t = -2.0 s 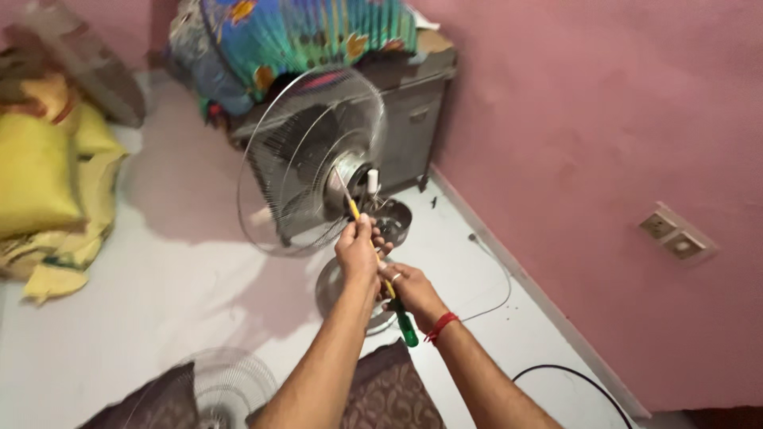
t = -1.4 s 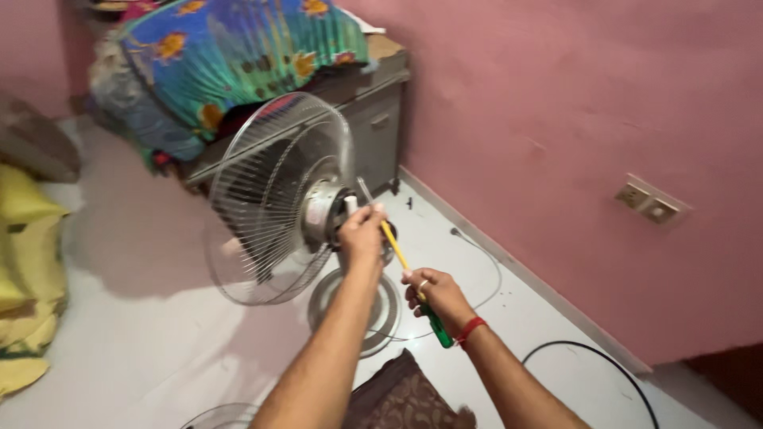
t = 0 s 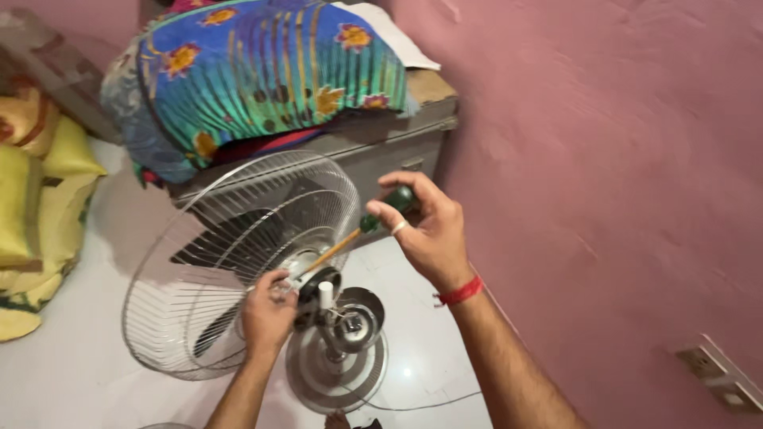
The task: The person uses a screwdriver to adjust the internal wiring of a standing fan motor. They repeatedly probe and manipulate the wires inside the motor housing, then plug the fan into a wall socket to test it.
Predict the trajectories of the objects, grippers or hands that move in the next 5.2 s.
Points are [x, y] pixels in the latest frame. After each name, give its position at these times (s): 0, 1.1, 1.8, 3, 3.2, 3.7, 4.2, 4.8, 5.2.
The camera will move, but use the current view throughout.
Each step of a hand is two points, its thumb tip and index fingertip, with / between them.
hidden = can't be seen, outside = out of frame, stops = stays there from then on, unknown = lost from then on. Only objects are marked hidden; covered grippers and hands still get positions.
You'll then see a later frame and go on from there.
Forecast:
screwdriver with green handle and yellow shaft: [343, 243] [271, 260] [270, 252] [279, 252] [279, 247] [281, 247] [285, 246] [285, 248] [280, 254]
left hand: [294, 293]/[286, 275] [298, 290]/[294, 283] [298, 291]/[294, 287] [296, 288]/[294, 280] [295, 287]/[295, 280] [295, 284]/[293, 280] [302, 290]/[298, 286] stops
right hand: [370, 205]/[380, 182] [222, 219]/[243, 176] [251, 201]/[230, 162] [246, 206]/[237, 167] [246, 198]/[238, 158] [253, 198]/[248, 159] [245, 201]/[262, 163] [250, 204]/[248, 162] [234, 228]/[234, 184]

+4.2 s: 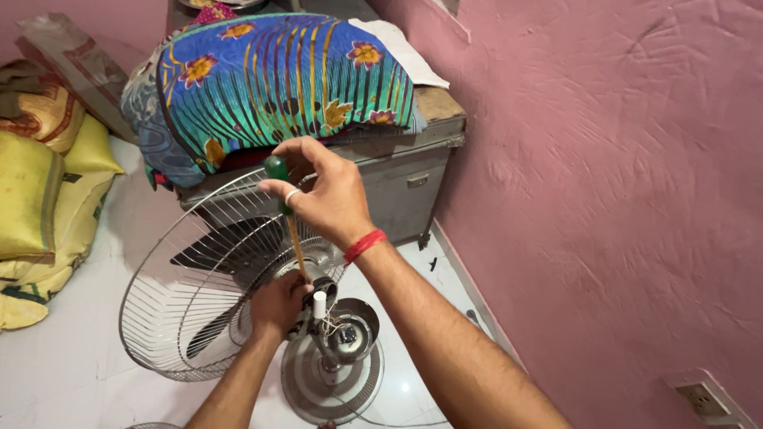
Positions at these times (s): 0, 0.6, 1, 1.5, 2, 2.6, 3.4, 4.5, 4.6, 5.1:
screwdriver with green handle and yellow shaft: [293, 231] [293, 233] [288, 238] [298, 238] [295, 239] [298, 249] [377, 256] [379, 317] [375, 314] [358, 310]
left hand: [309, 284]/[306, 280] [309, 289]/[307, 282] [309, 291]/[308, 280] [311, 287]/[307, 280] [311, 286]/[306, 281] [311, 287]/[306, 283] [316, 301]/[312, 292] [340, 280]/[346, 279] [338, 278]/[344, 276] [311, 279]/[316, 278]
right hand: [261, 187]/[279, 155] [265, 190]/[266, 154] [249, 211]/[252, 172] [261, 194]/[260, 149] [276, 195]/[254, 132] [262, 202]/[256, 152] [417, 217]/[428, 216] [413, 346]/[409, 337] [408, 345]/[404, 336] [398, 329]/[393, 319]

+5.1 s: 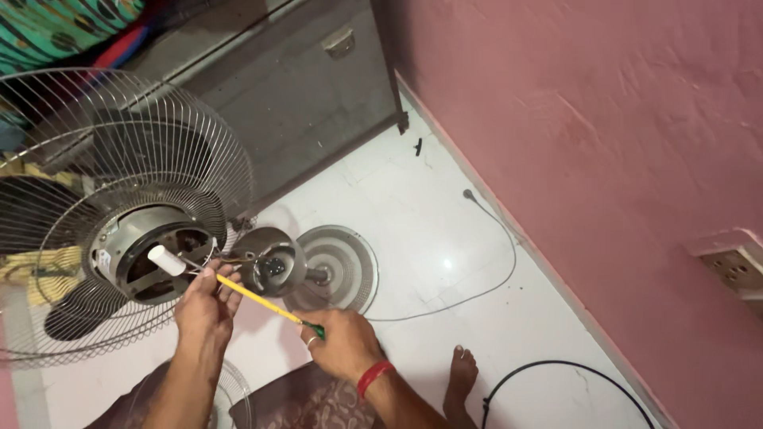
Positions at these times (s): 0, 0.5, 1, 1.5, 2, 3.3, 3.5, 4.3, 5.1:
screwdriver with green handle and yellow shaft: [263, 302] [253, 297] [254, 315] [238, 324] [227, 306] [250, 313] [258, 314] [226, 339] [219, 325]
white cylindrical capacitor: [167, 260] [167, 260] [167, 260] [167, 260] [167, 260] [167, 260] [167, 260] [143, 301] [140, 300]
left hand: [207, 271]/[219, 264] [202, 266]/[217, 266] [195, 270]/[211, 273] [143, 250]/[160, 230] [140, 243]/[158, 229] [211, 279]/[225, 282] [217, 277]/[217, 280] [162, 282]/[167, 293] [156, 285]/[165, 293]
right hand: [299, 331]/[297, 314] [287, 330]/[284, 316] [287, 348]/[279, 324] [275, 350]/[269, 330] [268, 348]/[263, 320] [285, 350]/[283, 332] [284, 358]/[283, 334] [266, 365]/[276, 341] [263, 348]/[276, 322]

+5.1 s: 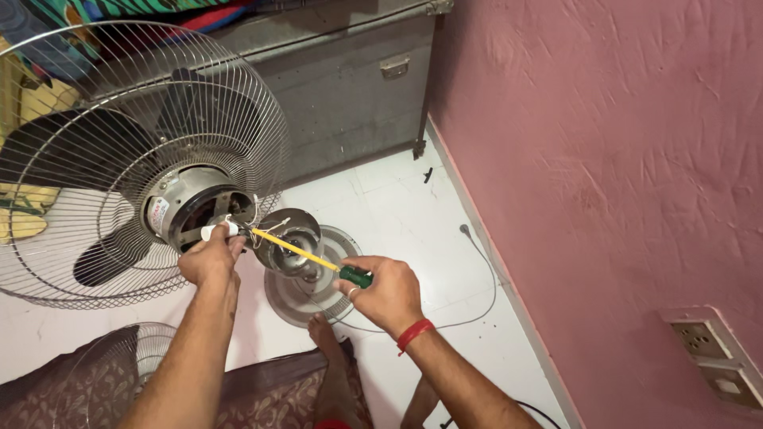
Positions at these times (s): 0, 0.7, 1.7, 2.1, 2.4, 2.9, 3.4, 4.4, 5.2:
screwdriver with green handle and yellow shaft: [305, 254] [307, 255] [308, 257] [313, 255] [329, 251] [295, 209] [277, 207] [339, 210] [364, 214]
white cylindrical capacitor: [218, 231] [218, 230] [220, 229] [220, 231] [220, 231] [234, 243] [237, 249] [273, 270] [306, 248]
left hand: [224, 226]/[228, 235] [224, 225]/[227, 233] [226, 225]/[229, 233] [228, 225]/[230, 233] [226, 225]/[229, 231] [241, 238]/[241, 243] [245, 241]/[247, 249] [277, 270]/[264, 269] [306, 242]/[296, 247]
right hand: [340, 277]/[348, 262] [340, 280]/[346, 265] [344, 278]/[345, 272] [345, 283]/[348, 263] [365, 283]/[366, 267] [268, 241]/[266, 242] [251, 233]/[252, 237] [313, 247]/[312, 243] [341, 250]/[342, 249]

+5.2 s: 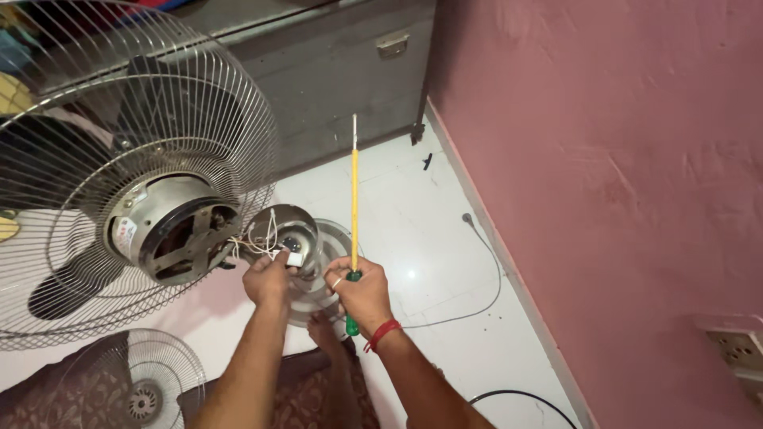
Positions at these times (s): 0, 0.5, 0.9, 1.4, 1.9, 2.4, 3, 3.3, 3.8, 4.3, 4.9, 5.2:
screwdriver with green handle and yellow shaft: [354, 229] [359, 233] [330, 262] [367, 287] [366, 315] [395, 350] outside outside outside outside outside outside
white cylindrical capacitor: [287, 259] [280, 258] [290, 293] stops
left hand: [287, 252]/[276, 257] [282, 268]/[263, 258] [297, 297]/[309, 301] [310, 329]/[316, 317] [325, 349]/[331, 340] [352, 404]/[364, 400] outside outside outside outside outside outside
right hand: [327, 274]/[328, 272] [335, 278]/[334, 276] [308, 303]/[307, 301] [350, 326]/[351, 333] [360, 347]/[356, 384] [397, 420]/[377, 405] outside outside outside outside outside outside

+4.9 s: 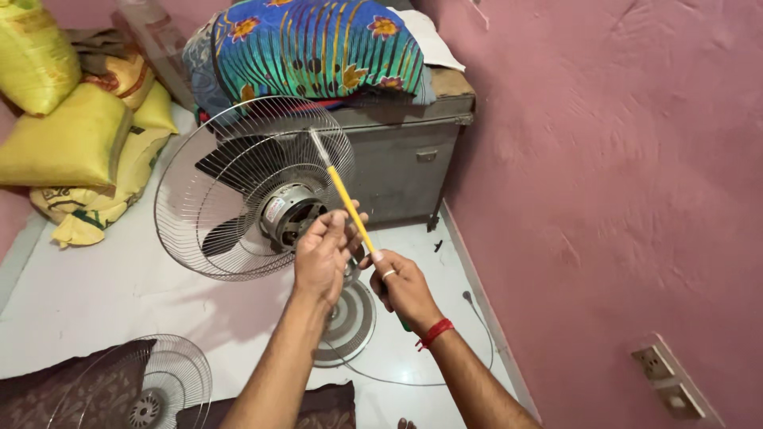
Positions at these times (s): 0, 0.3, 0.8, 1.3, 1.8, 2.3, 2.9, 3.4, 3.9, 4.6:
screwdriver with green handle and yellow shaft: [362, 232] [356, 218] [360, 254] [334, 202] [337, 230] [343, 226] [335, 243] [330, 234] [328, 223] [354, 218]
left hand: [336, 216]/[346, 213] [330, 192]/[339, 188] [329, 226]/[340, 227] [327, 197]/[343, 219] [328, 223]/[343, 242] [333, 221]/[346, 238] [312, 213]/[328, 217] [269, 204]/[276, 206] [278, 193]/[284, 180] [297, 233]/[294, 233]
right hand: [378, 254]/[364, 270] [367, 247]/[363, 240] [368, 269]/[363, 254] [348, 211]/[347, 197] [337, 236]/[335, 229] [344, 231]/[345, 226] [345, 255]/[337, 274] [352, 257]/[347, 246] [348, 244]/[342, 235] [369, 241]/[368, 233]

